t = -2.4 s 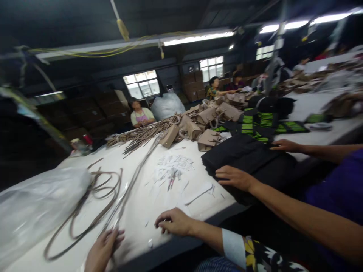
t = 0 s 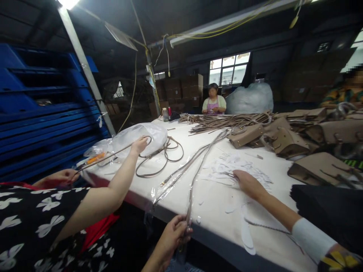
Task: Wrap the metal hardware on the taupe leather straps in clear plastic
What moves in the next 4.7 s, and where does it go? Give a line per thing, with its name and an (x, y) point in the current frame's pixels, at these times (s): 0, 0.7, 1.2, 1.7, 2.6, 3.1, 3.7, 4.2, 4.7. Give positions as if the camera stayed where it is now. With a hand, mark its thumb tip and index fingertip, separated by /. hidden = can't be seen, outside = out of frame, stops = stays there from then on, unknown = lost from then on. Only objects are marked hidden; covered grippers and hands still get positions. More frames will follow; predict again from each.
taupe strap in clear plastic sleeve: (197, 172) (193, 174) (192, 177) (192, 177) (193, 163) stops
pink-handled thread snips: hidden (205, 255) (197, 267) (188, 265) (188, 262) (170, 238) (158, 222) (155, 222) (155, 222)
left hand: (187, 220)/(188, 217) (186, 261)/(185, 253) (179, 260)/(182, 266) (181, 263)/(186, 269) outside (153, 217)/(148, 212) (146, 216)/(149, 218) (143, 215)/(147, 219) (142, 215)/(146, 221)

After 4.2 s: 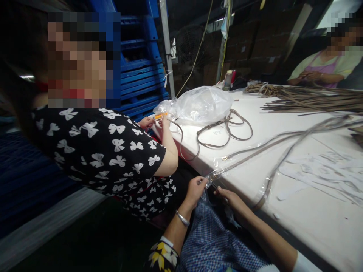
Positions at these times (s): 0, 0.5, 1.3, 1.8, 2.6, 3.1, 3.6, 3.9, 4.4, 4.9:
pink-handled thread snips: (216, 188) (215, 188) (213, 187) (213, 185) (212, 187) (212, 187) (215, 182) (214, 190) (232, 173) (238, 169)
left hand: (208, 178)/(210, 182) (209, 178)/(209, 183) (208, 176)/(209, 181) (209, 179)/(210, 186) (205, 180)/(207, 185) (205, 179)/(207, 185) (207, 182)/(208, 189) (207, 169)/(203, 168) (222, 159)/(218, 159) (223, 155)/(220, 158)
right hand: (216, 186)/(214, 195) (217, 185)/(213, 194) (215, 185)/(212, 194) (214, 182)/(210, 191) (214, 185)/(211, 193) (215, 186)/(210, 194) (215, 179)/(214, 190) (218, 190)/(214, 200) (234, 170)/(231, 178) (237, 164)/(232, 172)

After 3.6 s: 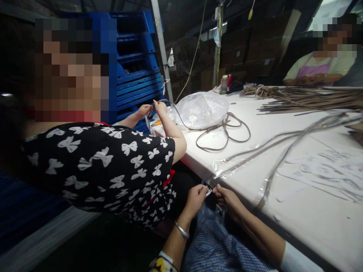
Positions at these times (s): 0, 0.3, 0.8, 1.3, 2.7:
pink-handled thread snips: (214, 186) (213, 193) (232, 175) (241, 170) (234, 164)
left hand: (207, 186)/(208, 193) (206, 173)/(203, 172) (221, 162)/(217, 162) (221, 158)/(218, 161) (224, 154)/(223, 160)
right hand: (214, 183)/(213, 193) (217, 193)/(215, 203) (232, 173)/(229, 181) (235, 167)/(230, 174) (231, 163)/(228, 166)

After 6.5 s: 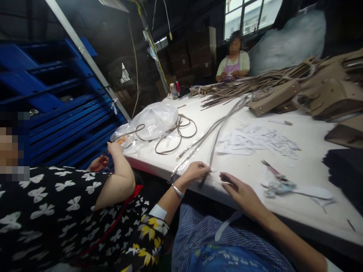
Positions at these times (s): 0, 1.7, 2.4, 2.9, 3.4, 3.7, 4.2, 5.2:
taupe strap in clear plastic sleeve: (218, 134) (174, 173) (158, 192) outside outside outside outside outside
left hand: (212, 168)/(209, 170) (167, 169)/(172, 166) (164, 177)/(169, 174) unknown
right hand: (223, 183)/(220, 174) (209, 214)/(209, 215) (243, 144)/(247, 126) outside (193, 266)/(203, 271) (173, 262)/(184, 271) (189, 258)/(190, 267) (188, 260)/outside

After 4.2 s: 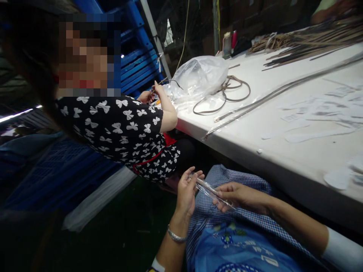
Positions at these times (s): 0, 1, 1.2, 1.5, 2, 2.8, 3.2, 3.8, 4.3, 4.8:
taupe strap in clear plastic sleeve: (205, 187) (216, 191) (217, 191) (215, 187) (220, 167) (212, 181) (205, 181) (214, 158) (197, 178) (201, 183)
left hand: (198, 173)/(194, 168) (204, 182)/(212, 175) (205, 182)/(213, 175) (207, 182)/(213, 177) (217, 182)/(224, 192) (203, 178)/(209, 187) (199, 185)/(201, 175) (211, 186)/(222, 193) (185, 176)/(189, 178) (197, 178)/(201, 171)
right hand: (217, 193)/(214, 201) (218, 193)/(213, 201) (217, 193)/(216, 201) (218, 192)/(217, 200) (221, 157)/(217, 151) (218, 188)/(218, 189) (210, 182)/(215, 193) (213, 155)/(206, 147) (207, 183)/(213, 190) (204, 184)/(201, 196)

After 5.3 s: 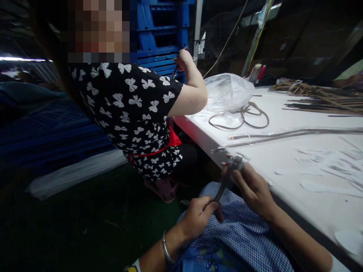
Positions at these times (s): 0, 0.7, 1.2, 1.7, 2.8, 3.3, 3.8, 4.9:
taupe strap in clear plastic sleeve: (229, 175) (217, 202) (234, 174) (216, 198) (233, 179) (230, 176) (230, 178) (234, 183)
left hand: (218, 200)/(223, 211) (206, 200)/(211, 189) (222, 200)/(225, 206) (215, 198)/(219, 214) (214, 186)/(219, 186) (226, 189)/(231, 197) (227, 196)/(229, 206) (227, 198)/(235, 206)
right hand: (233, 174)/(225, 160) (220, 198)/(216, 211) (236, 176)/(230, 160) (221, 209)/(222, 209) (253, 191)/(234, 180) (229, 183)/(225, 167) (235, 178)/(230, 166) (234, 190)/(227, 182)

